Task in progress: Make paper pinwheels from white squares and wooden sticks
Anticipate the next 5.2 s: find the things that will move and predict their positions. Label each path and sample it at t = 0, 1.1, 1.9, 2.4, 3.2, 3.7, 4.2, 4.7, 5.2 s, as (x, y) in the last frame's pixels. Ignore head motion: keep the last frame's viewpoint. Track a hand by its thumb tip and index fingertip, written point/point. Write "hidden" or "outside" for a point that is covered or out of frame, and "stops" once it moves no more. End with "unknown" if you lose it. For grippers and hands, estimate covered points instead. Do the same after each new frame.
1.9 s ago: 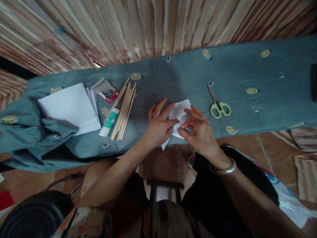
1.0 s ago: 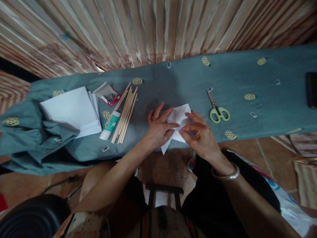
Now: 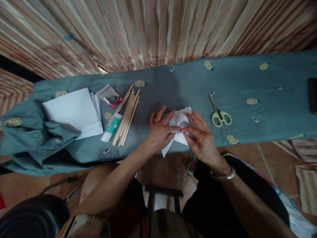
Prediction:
white paper pinwheel: (179, 127) (179, 128) (182, 123) (183, 124) (184, 121) stops
left hand: (174, 133)/(180, 131) (177, 133)/(180, 131) (170, 131)/(174, 129) (180, 145)/(181, 141) (180, 133)/(181, 133) (178, 133)/(181, 133) stops
right hand: (184, 133)/(179, 134) (185, 139)/(180, 139) (192, 138)/(185, 137) (195, 145)/(187, 142) (186, 131)/(184, 127) (184, 127)/(186, 123) (191, 131)/(181, 120) (190, 132)/(181, 119) (189, 131)/(180, 118)

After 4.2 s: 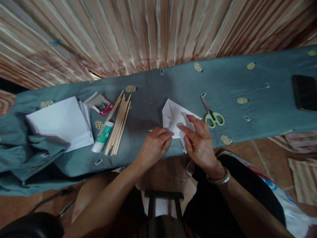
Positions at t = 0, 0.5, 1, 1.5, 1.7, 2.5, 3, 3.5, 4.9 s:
white paper pinwheel: (177, 124) (176, 123) (176, 123) (176, 123) (176, 122) (176, 123) (175, 124) (170, 126) (169, 125)
left hand: (171, 138)/(175, 136) (171, 137)/(174, 136) (171, 136)/(174, 135) (171, 136)/(174, 135) (171, 136)/(174, 135) (170, 139)/(172, 135) (163, 135)/(166, 132) (156, 133)/(161, 130) (160, 128)/(165, 128)
right hand: (185, 135)/(174, 125) (184, 135)/(173, 123) (183, 135)/(173, 123) (181, 134)/(172, 124) (181, 134)/(171, 124) (181, 132)/(171, 126) (187, 117)/(187, 109) (186, 124)/(184, 120) (179, 137)/(171, 130)

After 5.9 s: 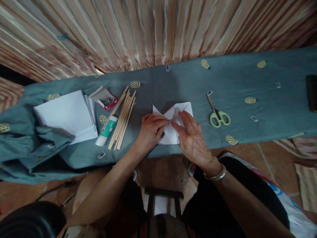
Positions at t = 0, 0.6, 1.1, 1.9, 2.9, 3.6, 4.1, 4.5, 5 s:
left hand: (164, 124)/(170, 125) (171, 131)/(173, 128) (172, 133)/(173, 128) (172, 132)/(173, 128) (171, 132)/(172, 126) (176, 139)/(175, 127) (168, 140)/(173, 136) (164, 140)/(169, 135) (177, 152)/(179, 149)
right hand: (180, 133)/(168, 123) (178, 130)/(168, 124) (182, 128)/(170, 124) (181, 127)/(171, 123) (177, 129)/(168, 125) (191, 125)/(183, 113) (192, 129)/(183, 118) (193, 128)/(186, 118) (193, 132)/(184, 125)

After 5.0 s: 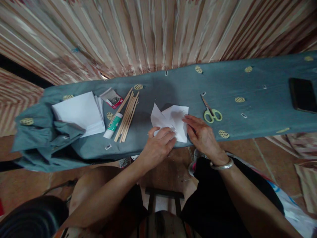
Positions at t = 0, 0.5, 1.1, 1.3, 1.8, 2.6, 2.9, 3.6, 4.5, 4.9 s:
left hand: (174, 143)/(176, 141) (170, 137)/(169, 136) (167, 140)/(170, 133) (167, 140)/(169, 133) (166, 139)/(169, 133) (166, 139)/(169, 132) (166, 140)/(168, 132) (165, 140)/(168, 132) stops
right hand: (188, 126)/(181, 121) (189, 133)/(178, 128) (173, 128)/(171, 129) (172, 126)/(170, 127) (170, 125)/(169, 125) (170, 126)/(164, 123) (170, 126)/(162, 122) (170, 126)/(165, 121) (174, 129)/(162, 121) (173, 129)/(163, 123)

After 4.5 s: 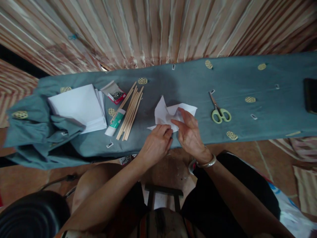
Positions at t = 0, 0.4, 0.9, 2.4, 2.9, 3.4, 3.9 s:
white paper pinwheel: (171, 120) (171, 120) (171, 120) (177, 124) stops
left hand: (172, 138)/(174, 133) (171, 137)/(173, 133) (169, 134)/(170, 132) (176, 141)/(177, 139) (174, 144)/(180, 140) (172, 146)/(177, 145) (162, 129)/(168, 126)
right hand: (180, 128)/(168, 120) (179, 128)/(169, 121) (188, 111)/(185, 100) (187, 132)/(184, 131) (183, 132)/(181, 129) (183, 133)/(180, 130) (182, 134)/(181, 136)

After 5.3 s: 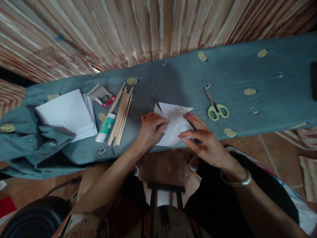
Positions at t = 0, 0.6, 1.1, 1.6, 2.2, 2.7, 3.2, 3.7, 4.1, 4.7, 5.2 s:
right hand: (183, 139)/(178, 139) (178, 132)/(179, 134) (176, 132)/(178, 133) (177, 136)/(177, 137) (186, 139)/(182, 139) (176, 130)/(178, 132) (175, 130)/(178, 132) (175, 130)/(179, 131) (175, 130)/(177, 131) (175, 131)/(171, 127) (175, 131)/(171, 127)

